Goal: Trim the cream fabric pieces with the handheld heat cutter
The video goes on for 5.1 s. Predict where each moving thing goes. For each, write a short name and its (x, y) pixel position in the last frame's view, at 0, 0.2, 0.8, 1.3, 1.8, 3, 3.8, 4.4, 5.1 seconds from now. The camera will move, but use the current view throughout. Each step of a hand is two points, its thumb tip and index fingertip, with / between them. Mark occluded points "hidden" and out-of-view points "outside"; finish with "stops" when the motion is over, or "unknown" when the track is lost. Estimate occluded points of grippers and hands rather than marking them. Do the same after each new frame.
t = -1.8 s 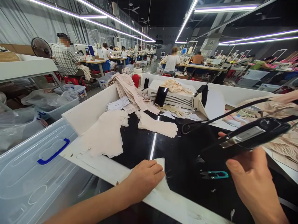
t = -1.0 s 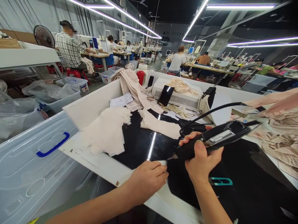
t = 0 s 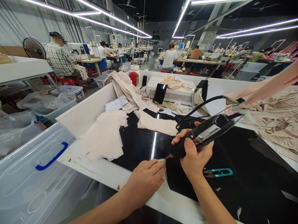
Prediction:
black handheld heat cutter: (201, 135) (201, 135) (201, 134) (202, 134) (202, 135) (193, 135) (213, 137) (212, 148) (206, 145)
cream fabric piece: (162, 174) (162, 174) (162, 174) (162, 174) (162, 174) (160, 174) (142, 161) (136, 155) (136, 155)
left hand: (165, 177)/(165, 169) (165, 176)/(165, 168) (165, 175)/(164, 169) (166, 175)/(165, 168) (166, 176)/(165, 168) (161, 177)/(164, 167) (146, 158)/(149, 151) (156, 178)/(158, 173) (156, 177)/(157, 171)
right hand: (181, 135)/(193, 126) (180, 135)/(192, 126) (182, 134)/(193, 126) (183, 134)/(193, 128) (182, 135)/(192, 128) (173, 136)/(185, 131) (189, 136)/(199, 130) (187, 148)/(196, 139) (181, 145)/(194, 135)

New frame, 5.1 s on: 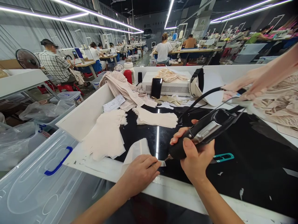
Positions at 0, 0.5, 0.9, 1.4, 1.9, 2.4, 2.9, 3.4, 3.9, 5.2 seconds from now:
black handheld heat cutter: (203, 133) (204, 133) (206, 138) (209, 138) (209, 138) (198, 131) (196, 133) (199, 133) (199, 136) (204, 132)
cream fabric piece: (138, 151) (138, 151) (138, 151) (139, 149) (138, 149) (139, 149) (140, 151) (139, 149) (140, 149) (144, 151)
left hand: (160, 170)/(161, 164) (160, 170)/(161, 164) (159, 168)/(160, 163) (154, 159)/(155, 159) (153, 158)/(156, 160) (151, 158)/(156, 161) (154, 161)/(158, 164) (151, 159)/(156, 162) (154, 159)/(158, 162) (143, 157)/(147, 158)
right hand: (180, 136)/(191, 125) (181, 136)/(193, 124) (181, 140)/(193, 128) (183, 142)/(194, 130) (184, 141)/(196, 129) (176, 133)/(188, 123) (174, 135)/(187, 123) (177, 134)/(190, 125) (174, 138)/(187, 127) (180, 134)/(193, 125)

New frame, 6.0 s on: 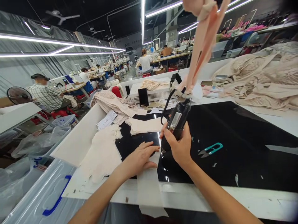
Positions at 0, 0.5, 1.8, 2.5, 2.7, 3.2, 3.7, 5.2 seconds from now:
black handheld heat cutter: (176, 123) (165, 125) (166, 124) (166, 129) (169, 129) (167, 132) (176, 131) (201, 137)
cream fabric piece: (149, 179) (145, 180) (145, 179) (145, 178) (145, 179) (146, 179) (151, 178) (158, 169)
left hand: (156, 166)/(160, 152) (152, 170)/(154, 155) (150, 169)/(149, 162) (151, 170)/(152, 161) (152, 171)/(152, 161) (152, 170)/(154, 160) (149, 172)/(151, 172) (156, 158)/(160, 157)
right hand: (161, 128)/(168, 126) (153, 131)/(160, 130) (153, 130)/(160, 129) (153, 135)/(158, 131) (154, 135)/(161, 131) (153, 138)/(158, 134) (160, 138)/(169, 134) (179, 143)/(189, 132)

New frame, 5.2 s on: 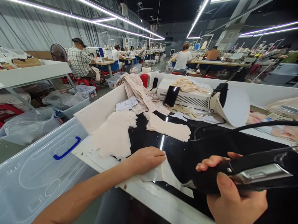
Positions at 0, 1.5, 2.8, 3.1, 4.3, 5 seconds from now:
black handheld heat cutter: (249, 172) (218, 140) (217, 141) (231, 150) (216, 147) (253, 166)
cream fabric piece: (158, 170) (157, 172) (153, 170) (157, 170) (152, 165) (151, 162)
left hand: (161, 160)/(165, 161) (162, 161)/(165, 161) (160, 161)/(164, 159) (163, 163)/(166, 162) (160, 171)/(165, 171) (166, 176)/(170, 175)
right hand: (213, 165)/(225, 156) (192, 136)/(205, 132) (191, 137)/(204, 132) (202, 146)/(212, 141) (189, 143)/(201, 141) (213, 157)/(227, 150)

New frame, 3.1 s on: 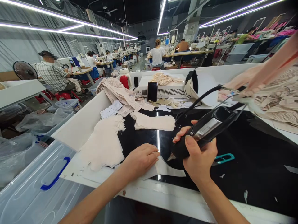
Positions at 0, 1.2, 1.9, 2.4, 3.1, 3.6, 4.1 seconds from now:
black handheld heat cutter: (204, 130) (195, 131) (226, 140) (239, 149) (216, 141) (207, 136) (201, 134)
cream fabric piece: (154, 167) (149, 163) (147, 160) (146, 160) (146, 160) (144, 160) (143, 159)
left hand: (157, 158)/(160, 156) (156, 166)/(161, 165) (162, 170)/(166, 167) (162, 172)/(169, 171) stops
right hand: (182, 133)/(190, 126) (172, 133)/(181, 129) (192, 140)/(202, 130) (195, 148)/(210, 138) (183, 142)/(195, 133) (179, 138)/(189, 133) (176, 135)/(185, 133)

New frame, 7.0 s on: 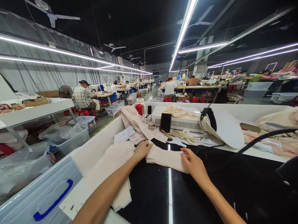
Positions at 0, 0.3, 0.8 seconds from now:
right hand: (184, 155)/(180, 150) (185, 155)/(180, 151) (176, 155)/(169, 149)

